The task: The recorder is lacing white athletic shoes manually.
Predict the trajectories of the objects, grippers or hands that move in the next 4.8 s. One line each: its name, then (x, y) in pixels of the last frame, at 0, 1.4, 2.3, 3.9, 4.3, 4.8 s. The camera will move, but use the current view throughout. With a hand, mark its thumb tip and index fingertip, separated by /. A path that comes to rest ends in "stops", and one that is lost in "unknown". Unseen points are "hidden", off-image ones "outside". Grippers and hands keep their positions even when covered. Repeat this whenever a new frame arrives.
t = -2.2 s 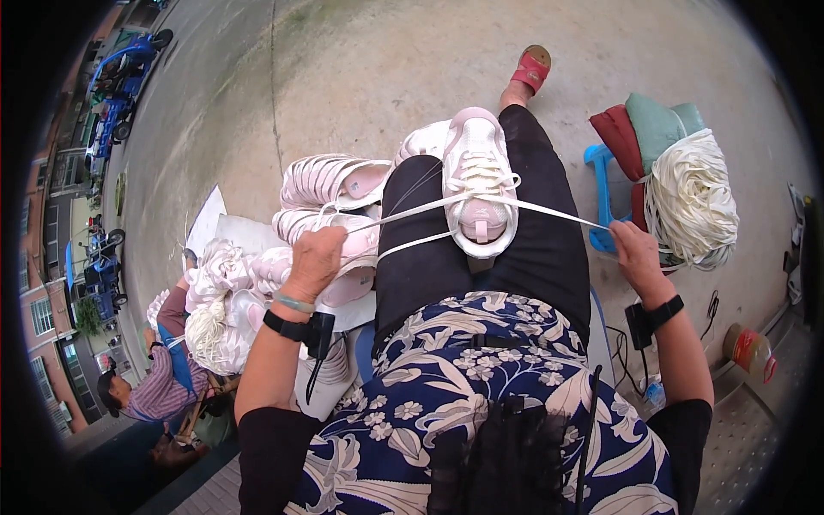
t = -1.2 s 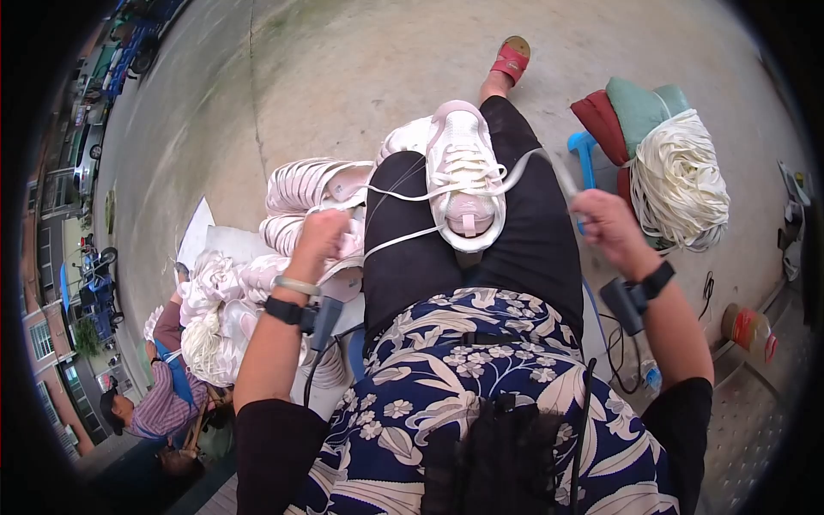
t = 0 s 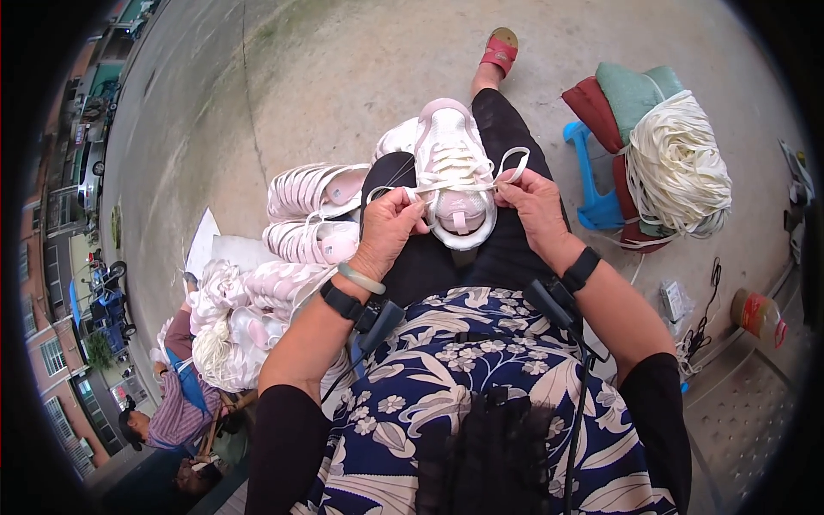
right hand: (499, 183)/(497, 181) (497, 183)/(495, 183) (488, 185)/(489, 187) (554, 173)/(552, 170) (495, 174)/(490, 170) (492, 174)/(497, 180)

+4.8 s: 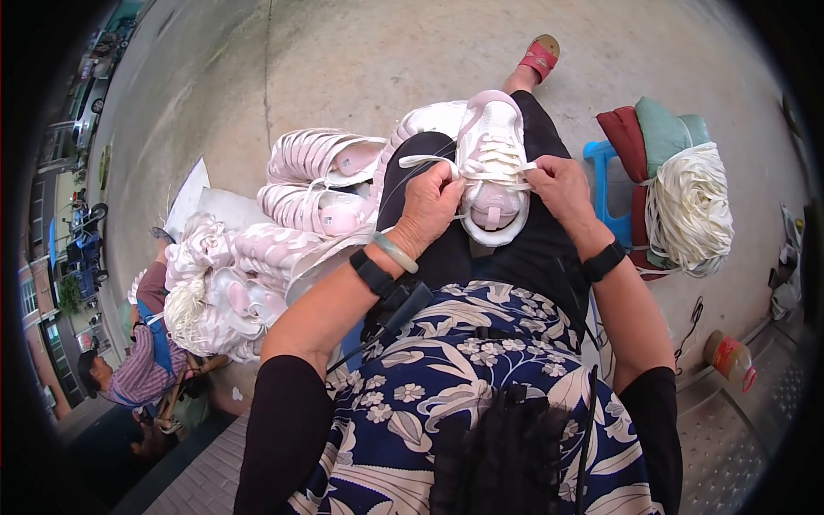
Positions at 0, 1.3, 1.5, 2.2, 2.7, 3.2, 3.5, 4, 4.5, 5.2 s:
white and pink shoe upper: (493, 169) (491, 170) (488, 170) (490, 162) (488, 160) (489, 159) (485, 154) (490, 166) (492, 168) (484, 153)
flat white shoelace: (494, 174) (478, 166) (477, 167) (490, 161) (485, 159) (486, 155) (484, 148) (491, 163) (489, 164) (486, 157)
left hand: (460, 182)/(457, 189) (462, 179)/(459, 189) (460, 178)/(457, 189) (462, 174)/(461, 183) (464, 171)/(462, 180) (467, 191)/(463, 177) (469, 183)/(466, 168) (473, 178)/(470, 172) (466, 175)/(467, 166) (504, 183)/(510, 185)
right hand: (528, 177)/(529, 183) (485, 132)/(489, 133) (504, 144)/(504, 143) (479, 189)/(469, 187) (476, 185)/(475, 191) (475, 179)/(473, 187) (474, 174)/(473, 182) (568, 235)/(570, 242) (560, 199)/(563, 198) (518, 177)/(516, 175)

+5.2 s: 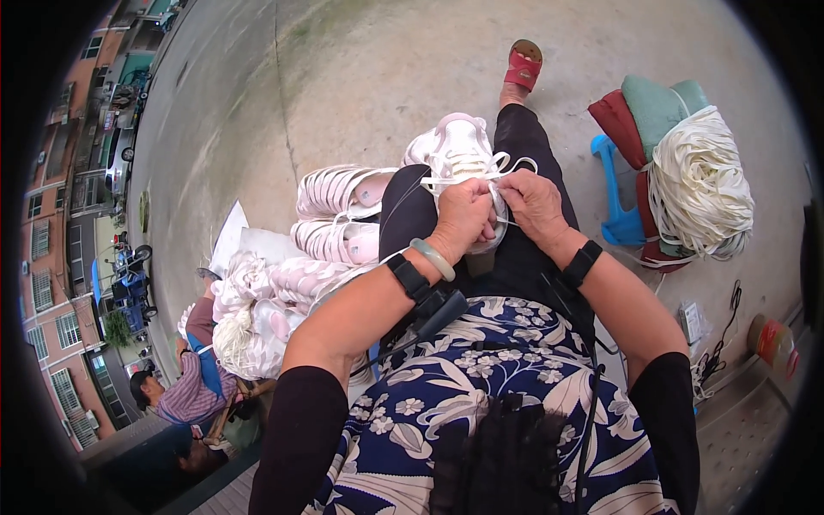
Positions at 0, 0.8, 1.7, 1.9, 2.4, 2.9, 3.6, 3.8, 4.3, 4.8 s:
flat white shoelace: (479, 174) (475, 186) (505, 170) (505, 170) (505, 170) (505, 170) (505, 170) hidden hidden hidden
white and pink shoe upper: hidden hidden (363, 297) (363, 281) (310, 223) (354, 209) (468, 218) (471, 199) (473, 188) (484, 192)
left hand: (492, 198)/(499, 198) (420, 238)/(423, 242) (341, 318)/(339, 312) (326, 281)/(332, 281) (268, 203)/(280, 209) (317, 210)/(315, 180) (438, 252)/(437, 241) (448, 241)/(439, 225) (449, 227)/(444, 203) (459, 236)/(454, 212)
right hand: (506, 189)/(504, 188) (518, 178)/(515, 170) (540, 165)/(538, 169) (543, 166)/(541, 169) (544, 162)/(542, 165) (367, 286)/(366, 257) (498, 240)/(495, 214) (519, 211)/(523, 187) (495, 208)/(504, 184) (503, 227)/(507, 212)

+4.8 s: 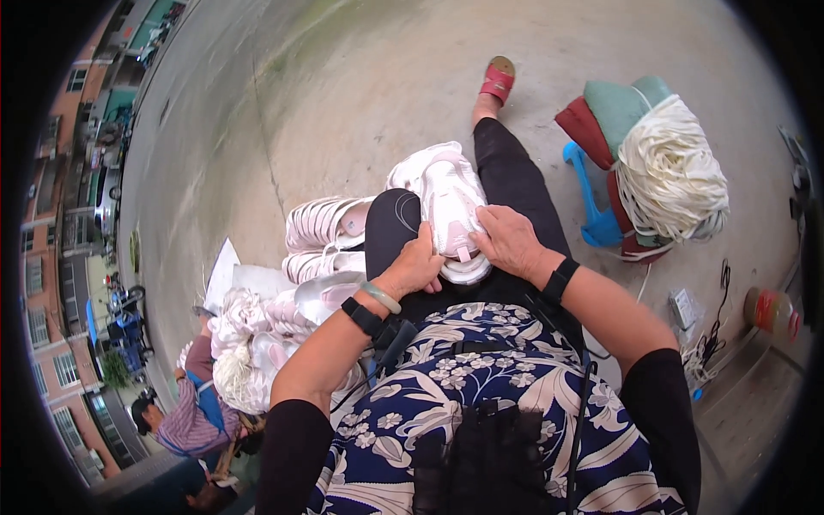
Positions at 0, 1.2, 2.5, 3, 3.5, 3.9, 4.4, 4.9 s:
flat white shoelace: hidden (570, 184) (479, 240) (491, 218) (454, 236) (459, 201) (449, 192) (449, 194)
left hand: (436, 256)/(429, 235) (422, 222)/(428, 203) (459, 248)/(462, 248) (454, 250)/(455, 251) (455, 246)/(451, 246) (442, 216)/(434, 210) (441, 199)/(431, 198) (443, 200)/(434, 201)
right hand: (476, 242)/(478, 229) (530, 215)/(535, 217) (480, 240)/(483, 231) (532, 188)/(542, 192) (453, 242)/(452, 234) (473, 201)/(473, 202) (460, 189)/(463, 188) (459, 189)/(463, 189)

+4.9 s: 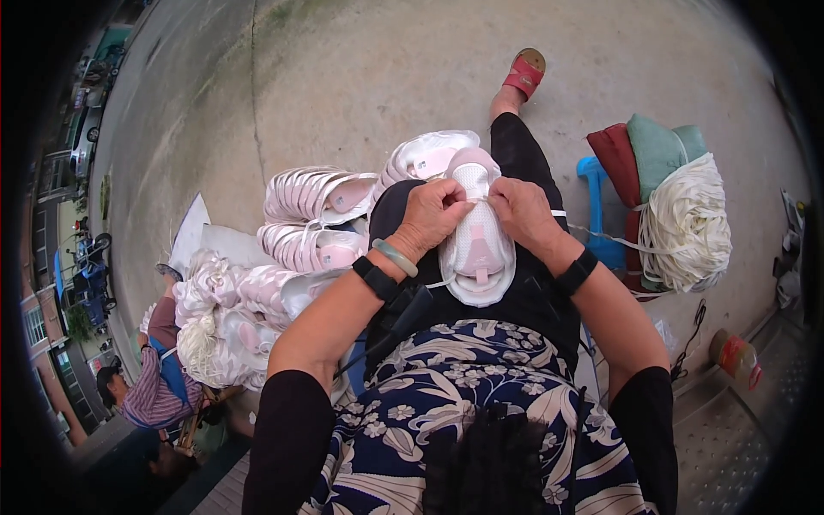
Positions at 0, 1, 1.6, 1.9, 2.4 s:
flat white shoelace: (479, 200) (477, 204) (474, 204) (475, 204) (457, 200)
left hand: (471, 206)/(460, 204) (472, 208)/(463, 206) (468, 212)/(464, 199) (467, 206)/(463, 201) (361, 193)/(365, 201)
right hand: (493, 198)/(495, 197) (489, 203)/(489, 199) (483, 202)/(485, 199) (479, 208)/(482, 207) (507, 207)/(500, 198)

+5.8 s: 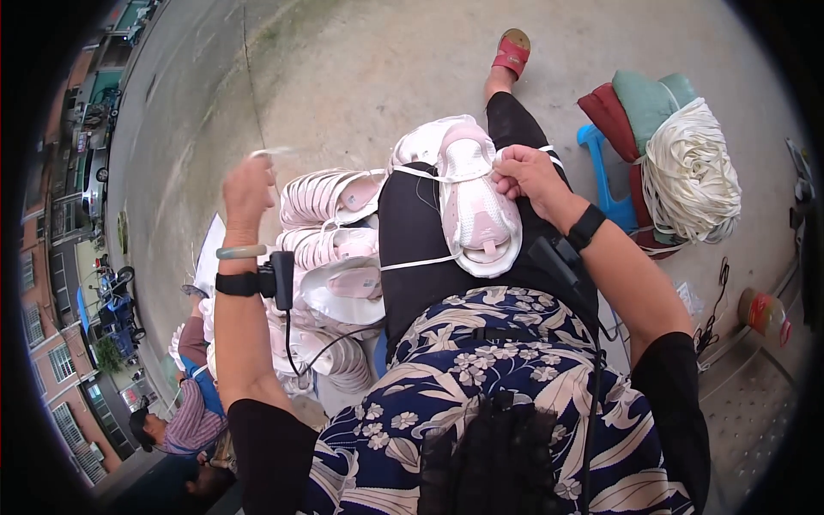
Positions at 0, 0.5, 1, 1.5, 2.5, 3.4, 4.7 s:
flat white shoelace: (457, 178) (461, 179) (466, 179) (470, 179) (474, 179) (473, 183) (461, 184)
left hand: (276, 171)/(278, 170) (419, 198)/(427, 206) (435, 183)/(437, 188) (446, 174)/(447, 173) (471, 197)/(447, 182) (452, 199)/(447, 194) (456, 197)/(458, 189)
right hand: (495, 168)/(499, 171) (494, 164)/(496, 169) (489, 173)/(494, 172) (491, 174)/(501, 172) (491, 194)/(498, 166) (500, 192)/(496, 179) (462, 189)/(469, 187)

